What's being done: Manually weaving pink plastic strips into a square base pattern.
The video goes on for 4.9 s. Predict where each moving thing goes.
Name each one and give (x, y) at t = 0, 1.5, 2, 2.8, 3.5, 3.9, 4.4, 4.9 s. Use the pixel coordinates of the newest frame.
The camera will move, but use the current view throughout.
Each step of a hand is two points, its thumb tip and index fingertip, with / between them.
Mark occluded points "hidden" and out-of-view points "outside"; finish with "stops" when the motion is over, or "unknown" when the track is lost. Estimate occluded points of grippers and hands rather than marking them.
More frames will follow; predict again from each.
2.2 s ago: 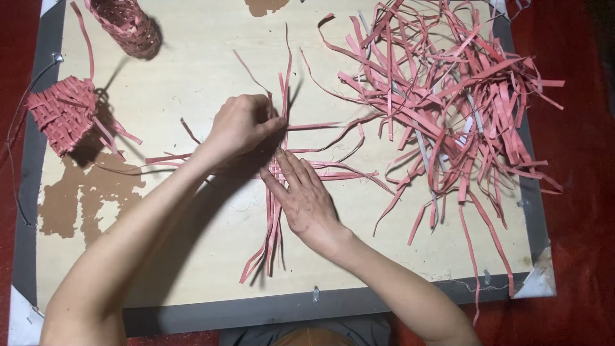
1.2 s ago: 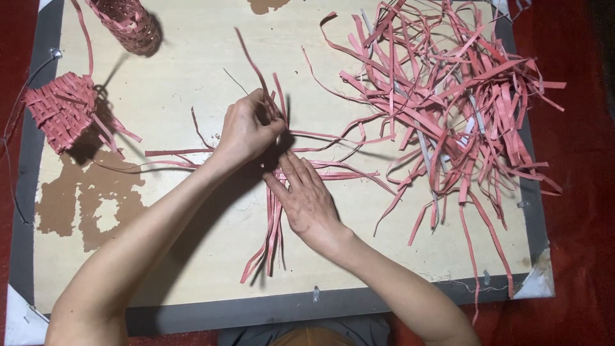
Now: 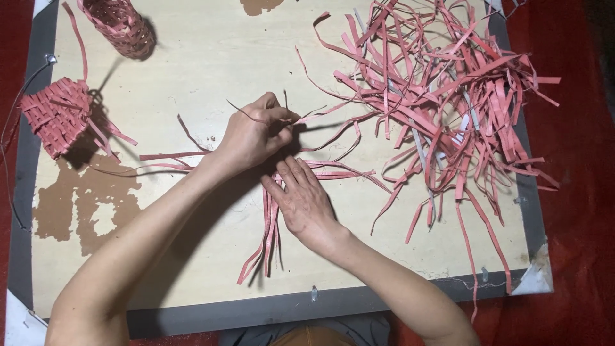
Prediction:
single pink plastic strip: (267, 135) (269, 123) (256, 124) (254, 117) (256, 120) (256, 136) (256, 143) (259, 146)
left hand: (287, 131)/(295, 123) (278, 127)/(276, 105) (247, 212)/(259, 203) (256, 140)/(259, 125) (247, 122)/(252, 123) (245, 138)/(251, 139) (246, 144)/(256, 144) (245, 148)/(257, 148)
right hand: (286, 199)/(267, 183) (288, 196)/(259, 172) (283, 196)/(256, 169) (279, 196)/(270, 184) (285, 197)/(260, 175) stops

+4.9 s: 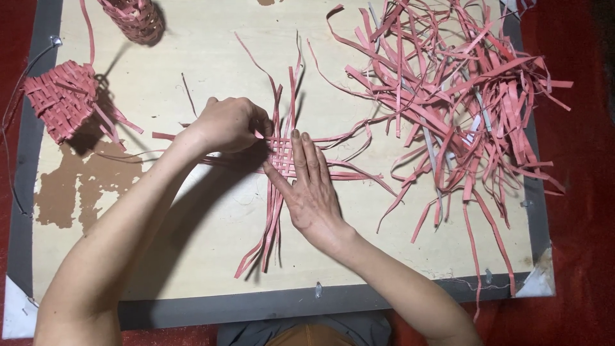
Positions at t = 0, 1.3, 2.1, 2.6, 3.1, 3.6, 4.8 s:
left hand: (254, 140)/(267, 140) (251, 175)/(265, 143) (253, 175)/(268, 142) (251, 179)/(268, 145) (257, 181)/(269, 151) (261, 181)/(267, 154) (253, 181)/(264, 150)
right hand: (298, 187)/(268, 164) (292, 188)/(271, 173) (296, 187)/(271, 168) (291, 181)/(289, 145) (290, 180)/(290, 151) stops

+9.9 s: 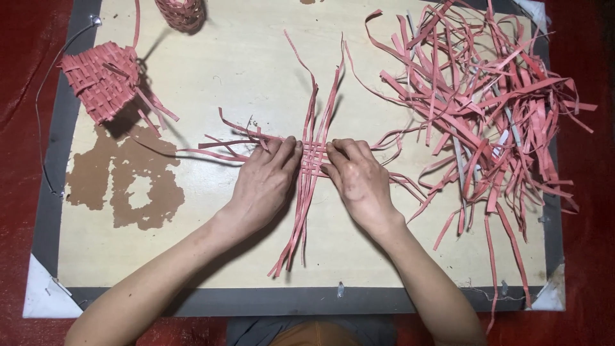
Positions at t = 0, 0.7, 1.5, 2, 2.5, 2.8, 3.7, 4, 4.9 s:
right hand: (323, 169)/(327, 150) (324, 165)/(326, 150) (327, 175)/(328, 150) (325, 172)/(327, 150) (325, 171)/(326, 150) (322, 183)/(327, 152) stops

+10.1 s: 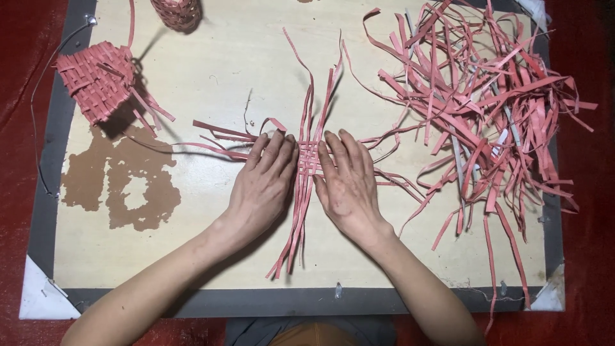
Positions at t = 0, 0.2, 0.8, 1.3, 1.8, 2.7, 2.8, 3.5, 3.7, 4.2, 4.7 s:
woven pink strip base: (308, 158) (307, 159) (305, 157) (302, 157) (307, 165) (313, 162) (313, 163) (310, 164) (315, 166) (325, 173) (327, 172)
left hand: (285, 177)/(297, 150) (278, 179)/(295, 148) (282, 195)/(277, 174) (274, 217)/(273, 188) (307, 175)/(312, 142) (304, 185)/(308, 150) (303, 186)/(310, 151) (299, 185)/(310, 151) (302, 186)/(320, 156) (304, 189)/(331, 170) (318, 180)/(343, 163)
right hand: (315, 179)/(320, 147) (313, 178)/(319, 147) (310, 177)/(317, 147) (306, 175)/(315, 146) (319, 179)/(319, 149) (310, 180)/(323, 152) (309, 180)/(323, 153) (350, 203)/(353, 168) (346, 208)/(357, 177) (341, 217)/(347, 184) (326, 210)/(336, 179)

